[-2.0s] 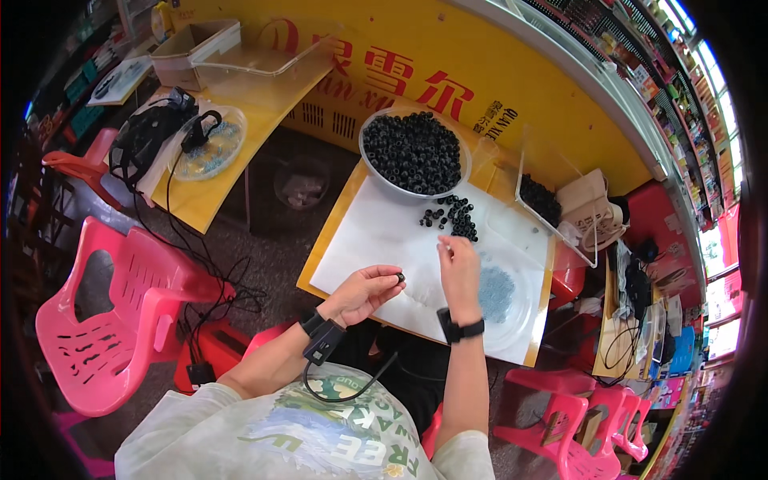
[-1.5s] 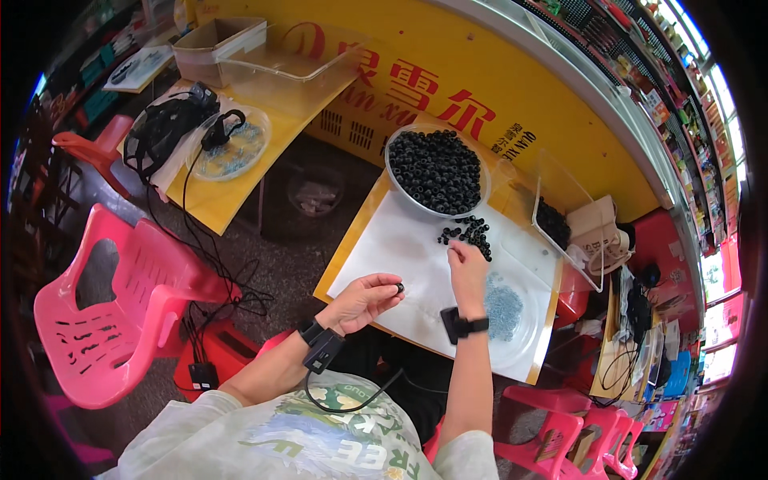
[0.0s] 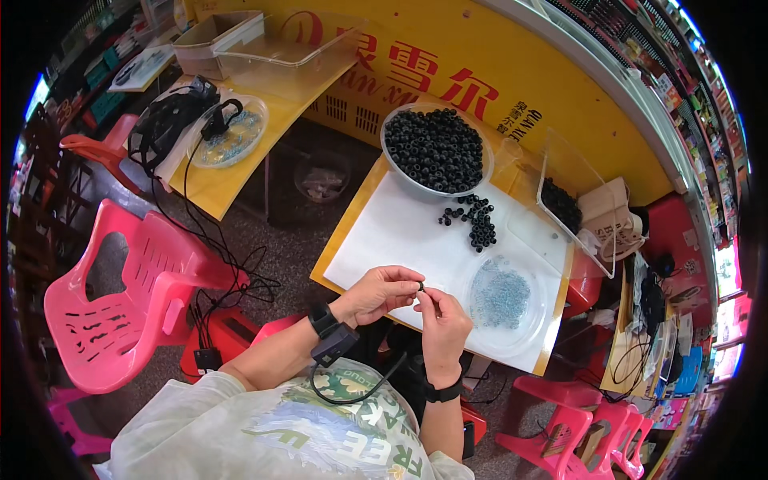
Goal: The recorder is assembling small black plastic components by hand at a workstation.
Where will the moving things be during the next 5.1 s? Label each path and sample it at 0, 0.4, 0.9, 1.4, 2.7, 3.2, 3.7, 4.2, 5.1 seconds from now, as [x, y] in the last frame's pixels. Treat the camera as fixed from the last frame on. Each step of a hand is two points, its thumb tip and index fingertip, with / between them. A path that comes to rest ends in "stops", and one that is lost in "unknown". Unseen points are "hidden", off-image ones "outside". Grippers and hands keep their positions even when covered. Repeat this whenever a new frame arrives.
black plastic ring cap: [420, 286] [420, 289] [416, 295] [416, 307] [410, 326] [418, 310] [420, 307] [423, 304] [414, 324]
small black plastic insert: [421, 290] [423, 293] hidden hidden hidden hidden hidden [427, 310] hidden
left hand: [413, 284]/[420, 278] [412, 288]/[419, 282] [410, 293]/[419, 286] [412, 303]/[422, 291] [406, 323]/[420, 313] [413, 304]/[421, 301] [414, 302]/[421, 295] [414, 300]/[420, 295] [409, 321]/[419, 311]
right hand: [425, 296]/[426, 292] [426, 299]/[425, 295] [420, 303]/[424, 301] [417, 314]/[424, 298] [406, 333]/[411, 316] [413, 321]/[418, 301] [431, 315]/[431, 302] [428, 315]/[430, 307] [406, 331]/[410, 315]

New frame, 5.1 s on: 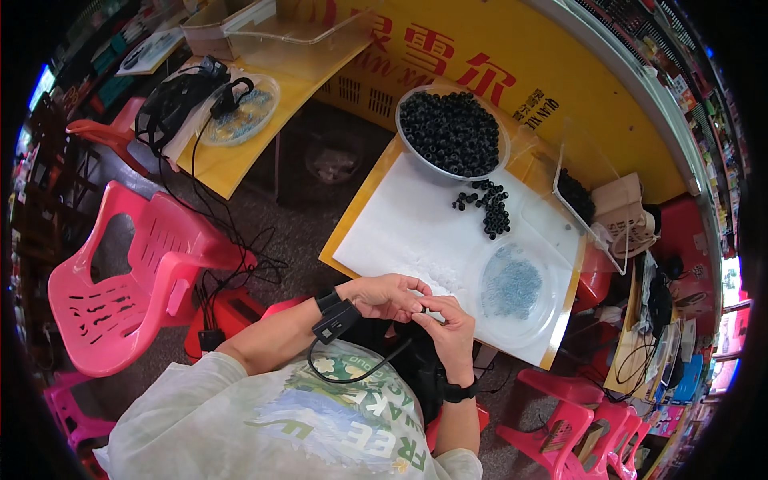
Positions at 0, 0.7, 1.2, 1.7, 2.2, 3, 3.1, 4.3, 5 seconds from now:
black plastic ring cap: [424, 310] [431, 287] hidden hidden hidden hidden hidden hidden hidden
black plastic ring cap: hidden hidden hidden hidden [424, 270] [444, 274] [446, 275] [408, 255] [434, 258]
left hand: [419, 307]/[430, 297] [425, 279]/[430, 275] [419, 264]/[432, 268] [411, 258]/[423, 256] [418, 263]/[424, 262] [430, 271]/[438, 263] [436, 273]/[444, 265] [400, 253]/[409, 247] [424, 257]/[434, 249]
right hand: [416, 317]/[420, 301] [435, 291]/[441, 284] [509, 211]/[512, 199] [461, 222]/[463, 217] [466, 291]/[470, 278] [529, 290]/[526, 284] [520, 290]/[518, 283] [461, 212]/[462, 204] [442, 270]/[443, 261]

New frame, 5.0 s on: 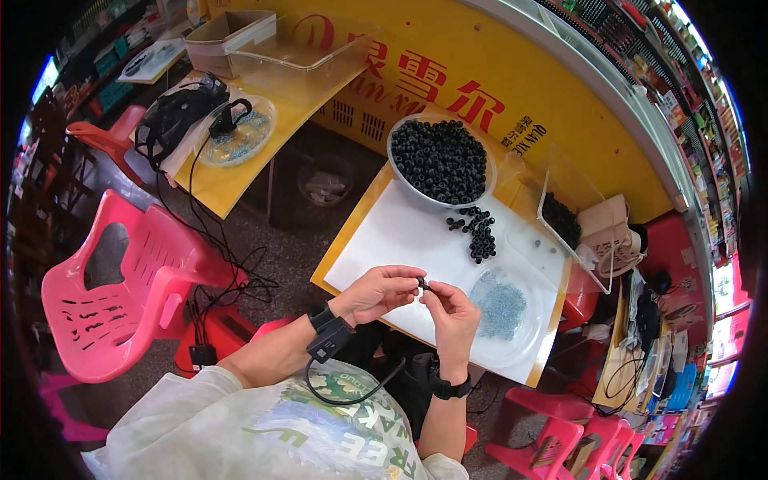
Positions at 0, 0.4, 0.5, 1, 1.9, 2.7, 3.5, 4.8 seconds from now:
black plastic ring cap: [421, 282] [420, 285] [421, 287] [419, 301] [520, 247] hidden hidden hidden
black plastic ring cap: hidden hidden hidden hidden hidden [435, 251] [413, 287] [420, 285]
right hand: [429, 293]/[430, 285] [424, 297]/[429, 290] [424, 299]/[428, 292] [417, 310]/[423, 293] [521, 255]/[518, 242] [438, 255]/[441, 250] [533, 293]/[528, 286] [434, 292]/[433, 281]

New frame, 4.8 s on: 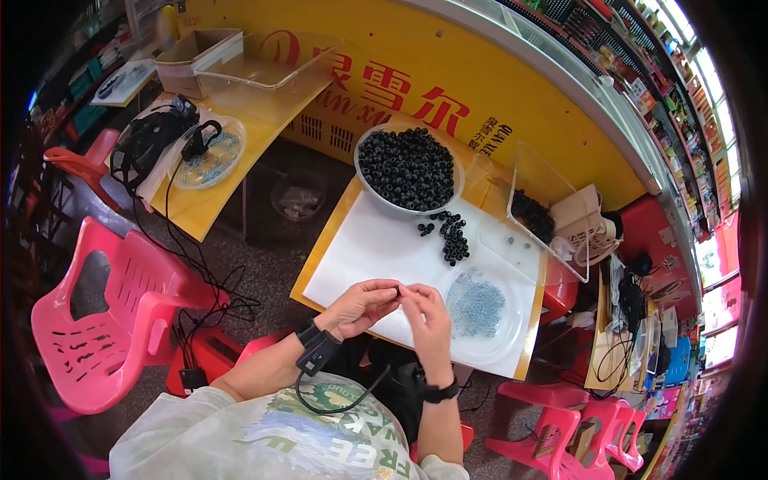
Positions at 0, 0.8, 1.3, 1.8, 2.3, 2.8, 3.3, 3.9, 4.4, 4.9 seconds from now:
black plastic ring cap: [397, 292] [381, 284] [400, 288] [403, 290] [401, 307] [427, 302] hidden hidden hidden hidden
left hand: [391, 290]/[397, 283] [373, 285]/[377, 278] [391, 288]/[397, 281] [394, 289]/[402, 283] [396, 303]/[410, 288] [395, 297]/[405, 298] [400, 246]/[398, 232] [432, 152]/[425, 130] [422, 162]/[427, 146] [420, 152]/[417, 147]
right hand: [411, 297]/[408, 287] [432, 253]/[436, 245] [412, 300]/[415, 293] [408, 300]/[412, 295] [398, 318]/[401, 298] [433, 308]/[430, 293] [485, 236]/[479, 223] [456, 151]/[459, 146] [433, 162]/[433, 151] [451, 157]/[445, 159]

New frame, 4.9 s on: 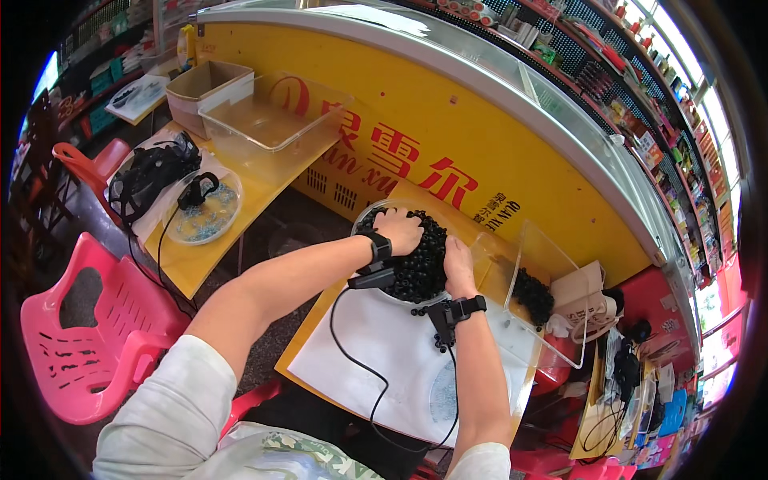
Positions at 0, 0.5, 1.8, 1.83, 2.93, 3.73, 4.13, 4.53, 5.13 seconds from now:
handful of black plastic caps: hidden [437, 249] [412, 331] [410, 332] [399, 333] stops
black plastic ring cap: hidden hidden hidden hidden [365, 293] [353, 284] [350, 332] [355, 386] [357, 388]
left hand: [420, 230]/[417, 223] [438, 225]/[433, 229] [417, 323]/[421, 317] [416, 325]/[420, 318] [364, 364]/[362, 346] [363, 289]/[355, 283] [345, 322]/[349, 316] [347, 375]/[354, 375] [349, 377]/[356, 377]
right hand: [452, 237]/[446, 237] [447, 231]/[432, 225] [422, 326]/[419, 317] [421, 327]/[420, 318] [414, 420]/[404, 412] [442, 455]/[435, 448] [457, 426]/[459, 422] [455, 421]/[458, 416] [486, 429]/[481, 432]

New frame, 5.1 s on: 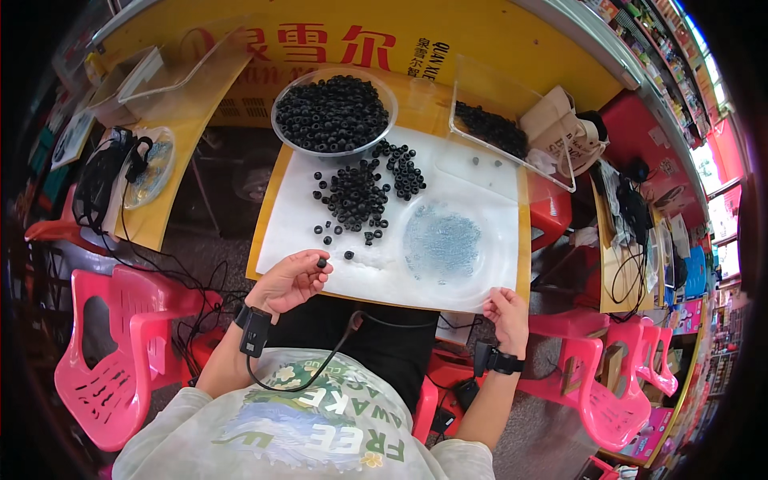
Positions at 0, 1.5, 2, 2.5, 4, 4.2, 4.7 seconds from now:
black plastic ring cap: [322, 263] [341, 274] [382, 277] [352, 280] [345, 259] stops
small black plastic insert: hidden hidden hidden hidden [369, 262] [364, 262] [352, 262]
left hand: [314, 256]/[324, 256] [332, 270]/[338, 265] [375, 272]/[385, 264] [348, 280]/[358, 271] [339, 261]/[347, 252] stops
right hand: [495, 288]/[493, 293] [489, 259]/[491, 253] [441, 277]/[439, 269] [364, 288]/[366, 281] [374, 262]/[371, 254] [369, 269]/[368, 259] [360, 270]/[360, 258]

